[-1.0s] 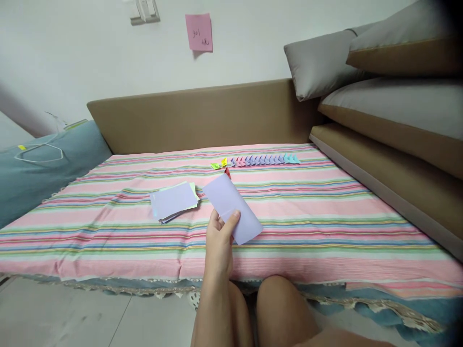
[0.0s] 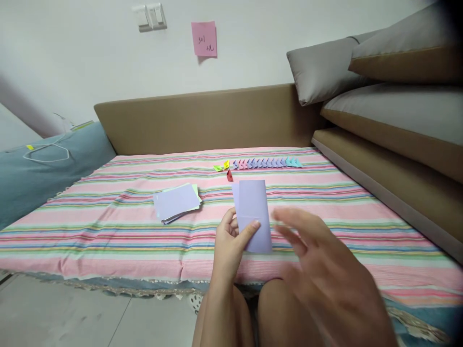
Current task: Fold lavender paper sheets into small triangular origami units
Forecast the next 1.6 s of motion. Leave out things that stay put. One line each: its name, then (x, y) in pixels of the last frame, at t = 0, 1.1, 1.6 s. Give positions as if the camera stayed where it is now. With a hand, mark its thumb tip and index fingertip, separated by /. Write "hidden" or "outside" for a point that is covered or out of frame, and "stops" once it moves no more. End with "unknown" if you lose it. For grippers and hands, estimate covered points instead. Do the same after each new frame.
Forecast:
lavender paper sheet: (252, 216) (276, 223) (278, 226)
left hand: (260, 220)/(251, 210) (264, 223)/(261, 217) (266, 224)/(264, 219)

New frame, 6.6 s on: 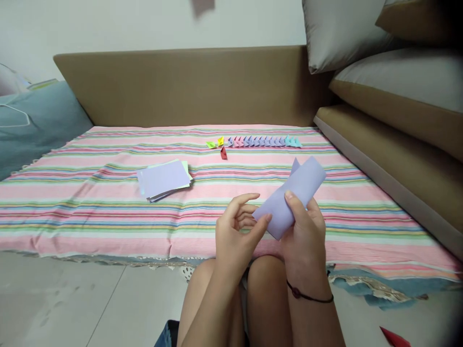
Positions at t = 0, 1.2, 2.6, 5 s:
lavender paper sheet: (291, 198) (294, 198) (293, 198) (281, 200)
right hand: (290, 191)/(292, 185) (295, 193)/(295, 188) (295, 191)/(298, 184) (280, 191)/(303, 184)

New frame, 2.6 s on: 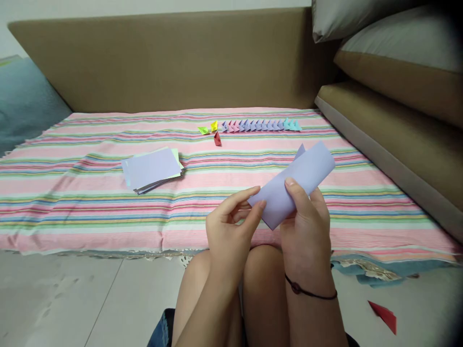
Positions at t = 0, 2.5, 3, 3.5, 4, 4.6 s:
lavender paper sheet: (292, 185) (278, 188) (278, 188) (275, 189) (271, 198) (297, 186)
right hand: (294, 177)/(297, 169) (278, 178)/(302, 170) (277, 180)/(301, 170) (275, 180)/(294, 169) (263, 194)/(273, 167) (297, 179)/(303, 164)

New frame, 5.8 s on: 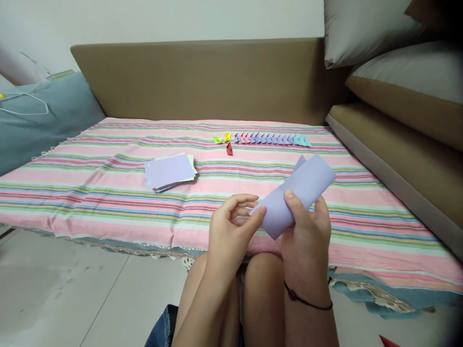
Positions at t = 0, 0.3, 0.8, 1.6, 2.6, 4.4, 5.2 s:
lavender paper sheet: (294, 196) (278, 200) (267, 205) (257, 202) (253, 207) (253, 191) (253, 193)
left hand: (267, 207)/(260, 200) (267, 202)/(266, 203) (258, 200)/(258, 204) (245, 203)/(238, 202) (234, 216)/(244, 213) (244, 199)/(250, 198) (240, 213)/(253, 203)
right hand: (288, 191)/(307, 183) (269, 198)/(293, 178) (262, 200)/(281, 181) (251, 202)/(265, 184) (251, 207)/(255, 183) (250, 192)/(245, 173) (249, 193)/(244, 172)

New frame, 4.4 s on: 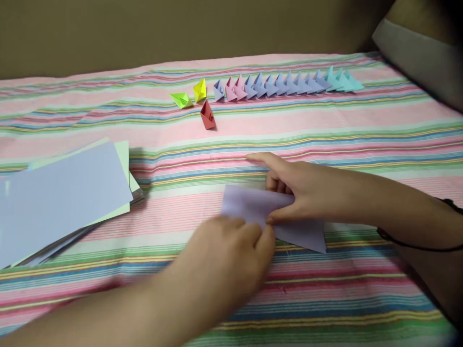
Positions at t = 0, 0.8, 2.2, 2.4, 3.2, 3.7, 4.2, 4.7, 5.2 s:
left hand: (258, 242)/(270, 232) (256, 284)/(279, 245) (257, 269)/(266, 233) (258, 270)/(267, 234) (255, 271)/(270, 238) (262, 278)/(273, 245) (267, 270)/(266, 230) (266, 266)/(257, 228) (266, 270)/(263, 251)
right hand: (269, 217)/(247, 167) (265, 220)/(245, 166) (309, 241)/(275, 237) (313, 240)/(280, 237) (307, 242)/(274, 231) (299, 234)/(270, 224) (300, 234)/(269, 222) (300, 235)/(272, 225) (305, 225)/(275, 220)

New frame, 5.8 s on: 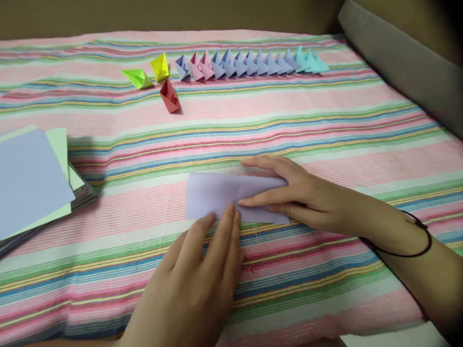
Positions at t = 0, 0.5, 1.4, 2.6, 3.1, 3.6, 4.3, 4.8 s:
left hand: (219, 261)/(239, 229) (222, 263)/(240, 227) (248, 261)/(255, 221) (266, 277)/(258, 226) (265, 277)/(259, 225) (266, 278)/(261, 225) (260, 264)/(242, 219) (259, 265)/(242, 220)
right hand: (273, 204)/(243, 206) (273, 203)/(243, 206) (273, 201)/(243, 206) (274, 217)/(245, 210) (276, 214)/(244, 210) (274, 216)/(243, 210) (270, 207)/(240, 204) (272, 203)/(242, 206)

